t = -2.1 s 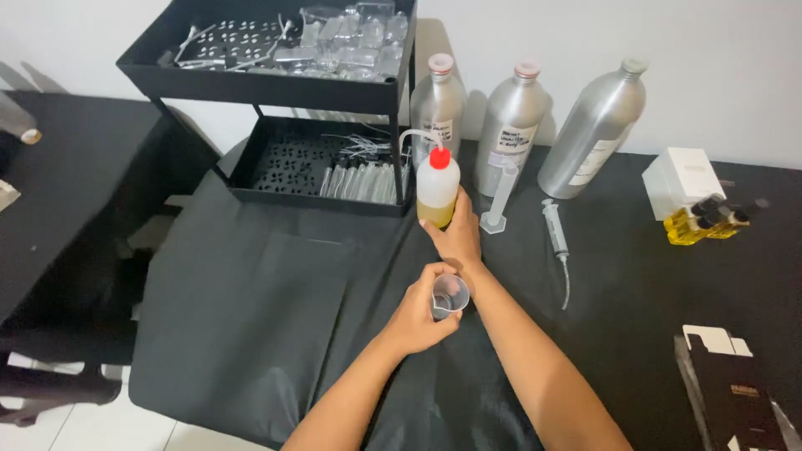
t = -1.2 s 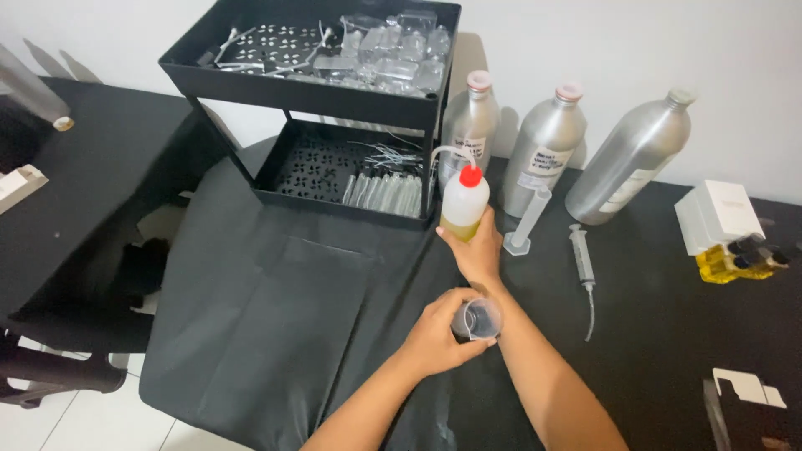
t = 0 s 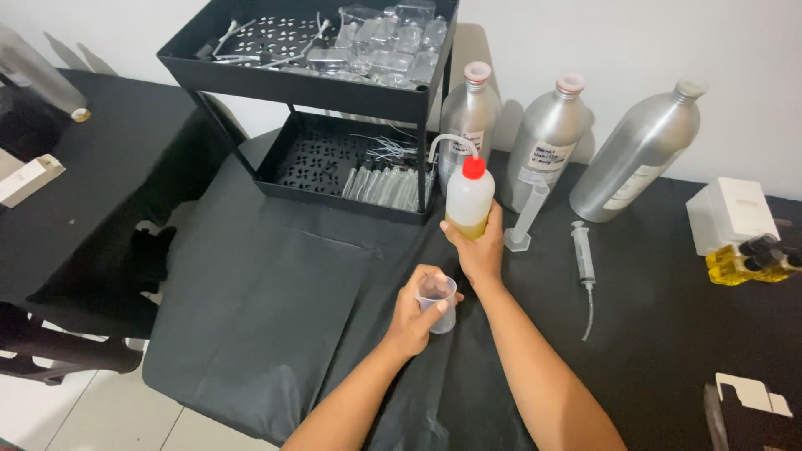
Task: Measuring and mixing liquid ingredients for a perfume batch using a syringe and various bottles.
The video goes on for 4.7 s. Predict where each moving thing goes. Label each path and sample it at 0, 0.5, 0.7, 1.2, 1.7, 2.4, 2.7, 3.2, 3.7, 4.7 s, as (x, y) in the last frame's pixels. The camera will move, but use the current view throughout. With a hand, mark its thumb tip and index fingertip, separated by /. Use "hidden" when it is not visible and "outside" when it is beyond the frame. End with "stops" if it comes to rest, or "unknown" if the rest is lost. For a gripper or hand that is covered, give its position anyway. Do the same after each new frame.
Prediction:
small clear plastic beaker: (437, 302) (442, 304) (442, 304) (446, 304) (448, 304) (448, 305) (452, 307) (455, 308) (458, 307) (462, 309)
left hand: (449, 300)/(444, 282) (455, 302)/(450, 283) (458, 303)/(451, 284) (460, 307)/(453, 284) (462, 306)/(455, 284) (462, 309)/(455, 286) (467, 318)/(461, 290) (472, 321)/(463, 292) (474, 323)/(465, 291) (481, 328)/(470, 292)

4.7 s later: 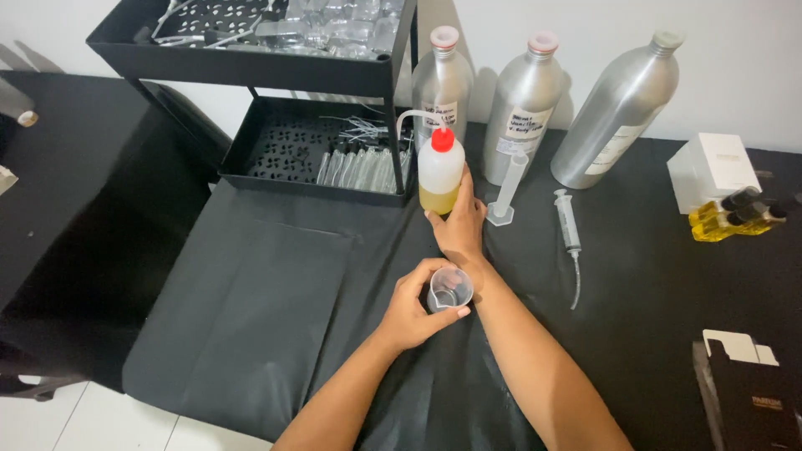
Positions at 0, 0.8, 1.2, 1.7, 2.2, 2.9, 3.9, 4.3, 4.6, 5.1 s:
small clear plastic beaker: (449, 291) (454, 292) (441, 279) (440, 278) (436, 275) (461, 302) (457, 303) (456, 298) stops
left hand: (469, 309)/(456, 273) (467, 308)/(460, 270) (455, 290)/(443, 259) (452, 293)/(438, 258) (451, 292)/(436, 256) (469, 319)/(463, 277) (463, 327)/(461, 285) (465, 320)/(458, 282) (464, 316)/(456, 278) (463, 314)/(459, 278)
right hand: (429, 213)/(465, 165) (429, 214)/(467, 164) (429, 217)/(468, 168) (434, 215)/(477, 165) (487, 259)/(490, 240) (457, 269)/(457, 247) (461, 214)/(460, 198) (522, 217)/(551, 184) (495, 215)/(532, 182) (500, 219)/(520, 191)

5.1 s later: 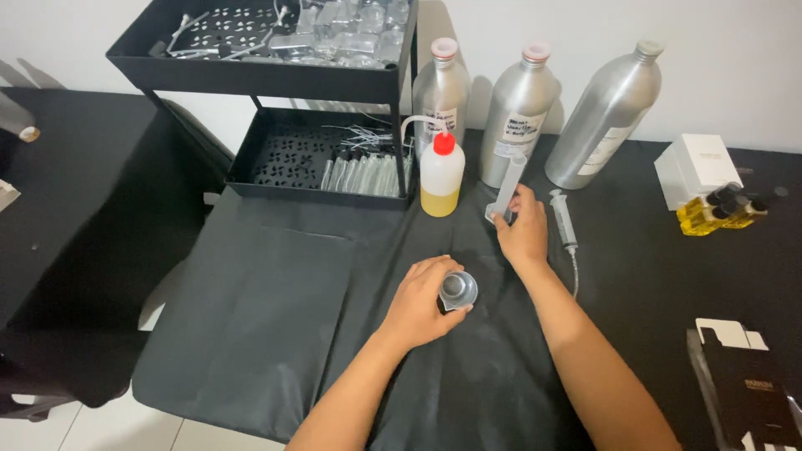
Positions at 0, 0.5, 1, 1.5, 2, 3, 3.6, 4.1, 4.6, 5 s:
small clear plastic beaker: (457, 291) (457, 286) (459, 281) (458, 281) (460, 282) (487, 307) (495, 309) stops
clear plastic syringe with tube: (565, 223) (565, 223) (565, 223) (566, 220) (572, 230) (600, 205) (604, 206) (591, 209) (599, 207) (619, 206)
left hand: (464, 308)/(460, 273) (466, 303)/(461, 267) (468, 303)/(459, 257) (466, 304)/(453, 256) (467, 307)/(454, 256) (490, 336)/(490, 281) (489, 335)/(494, 288) (484, 339)/(493, 297) (491, 338)/(494, 297) (485, 335)/(492, 290)
right hand: (496, 218)/(514, 191) (495, 220)/(507, 194) (527, 221)/(538, 171) (562, 236)/(574, 217) (570, 249)/(585, 224) (604, 229)/(613, 212) (607, 230)/(614, 212) (593, 234)/(618, 213) (604, 233)/(626, 210) (605, 232)/(660, 208)

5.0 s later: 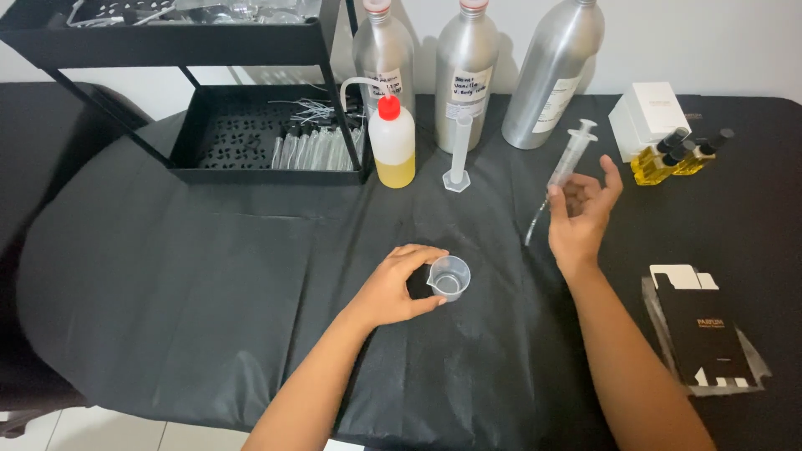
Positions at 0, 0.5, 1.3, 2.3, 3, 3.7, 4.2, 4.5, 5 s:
small clear plastic beaker: (449, 278) (449, 278) (448, 279) (427, 268) (390, 237) (381, 230) (384, 238) (387, 237) (419, 251)
red-capped squeeze bottle with yellow liquid: (392, 144) (392, 144) (392, 144) (392, 144) (393, 150) (431, 213) (448, 234) (463, 241) (475, 239)
clear plastic syringe with tube: (569, 160) (587, 171) (533, 174) (527, 193) stops
left hand: (443, 302)/(448, 256) (444, 304)/(451, 256) (445, 304)/(447, 266) (432, 295)/(425, 254) (405, 254)/(384, 225) (403, 241)/(378, 217) (402, 253)/(384, 226) (405, 252)/(388, 225) (436, 273)/(418, 235)
right hand: (558, 189)/(608, 160) (552, 184)/(662, 150) (520, 201)/(548, 129) (412, 170)/(429, 109) (376, 169)/(409, 120) (412, 240)/(440, 181) (433, 265)/(456, 200) (446, 270)/(474, 205) (455, 272)/(493, 210)

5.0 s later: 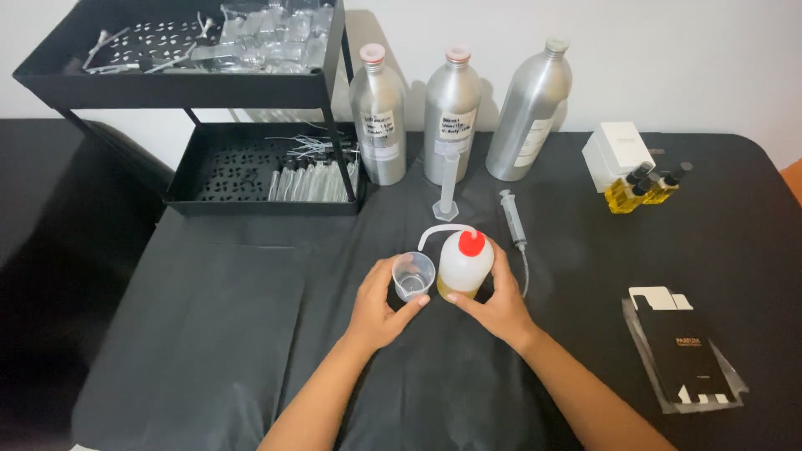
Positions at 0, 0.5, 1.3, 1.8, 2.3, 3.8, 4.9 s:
small clear plastic beaker: (412, 277) (419, 288) (440, 322) (440, 325) (439, 323) (444, 330) (444, 330)
red-capped squeeze bottle with yellow liquid: (465, 264) (467, 265) (447, 226) (389, 176) (371, 177) (350, 172) (350, 172)
aluminium bottle with handwritten label: (451, 116) (451, 116) (451, 116) (451, 116) (451, 116) (467, 75) (362, 242)
red and white bottle stopper: (457, 55) (457, 55) (457, 55) (457, 55) (457, 55) hidden (362, 197)
left hand: (429, 297)/(411, 261) (430, 311)/(421, 273) (441, 348)/(441, 315) (440, 348)/(442, 315) (440, 346)/(442, 311) (422, 347)/(425, 278) (408, 279)/(334, 233)
right hand: (447, 297)/(481, 237) (448, 298)/(477, 244) (427, 259)/(463, 214) (373, 201)/(408, 166) (361, 212)/(396, 159) (456, 60)/(502, 23) (344, 267)/(359, 183)

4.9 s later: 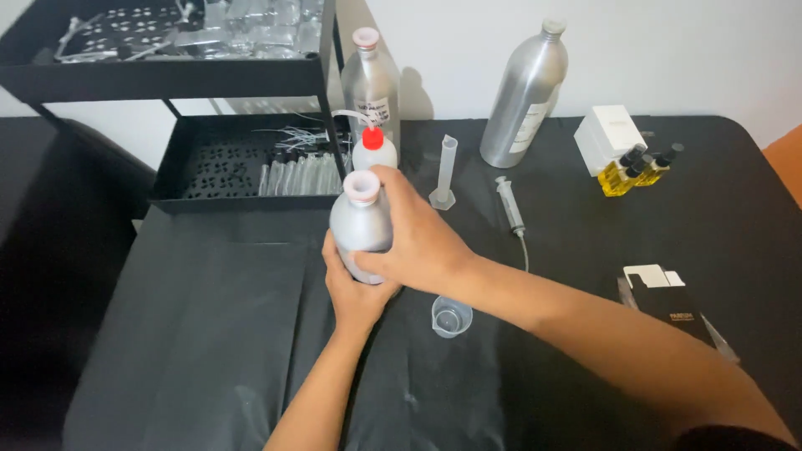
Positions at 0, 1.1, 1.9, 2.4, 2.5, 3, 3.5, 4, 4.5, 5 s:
red and white bottle stopper: (362, 185) hidden hidden (353, 202) (355, 202) (357, 199) hidden hidden hidden (477, 192)
right hand: (353, 257)/(363, 170) (330, 189)/(328, 180) (337, 213)/(333, 180) (349, 209)/(340, 195) (356, 212)/(338, 197) (353, 209)/(347, 200) (372, 212)/(352, 216) (370, 214)/(361, 203) (376, 209)/(360, 205) (477, 207)/(463, 172)

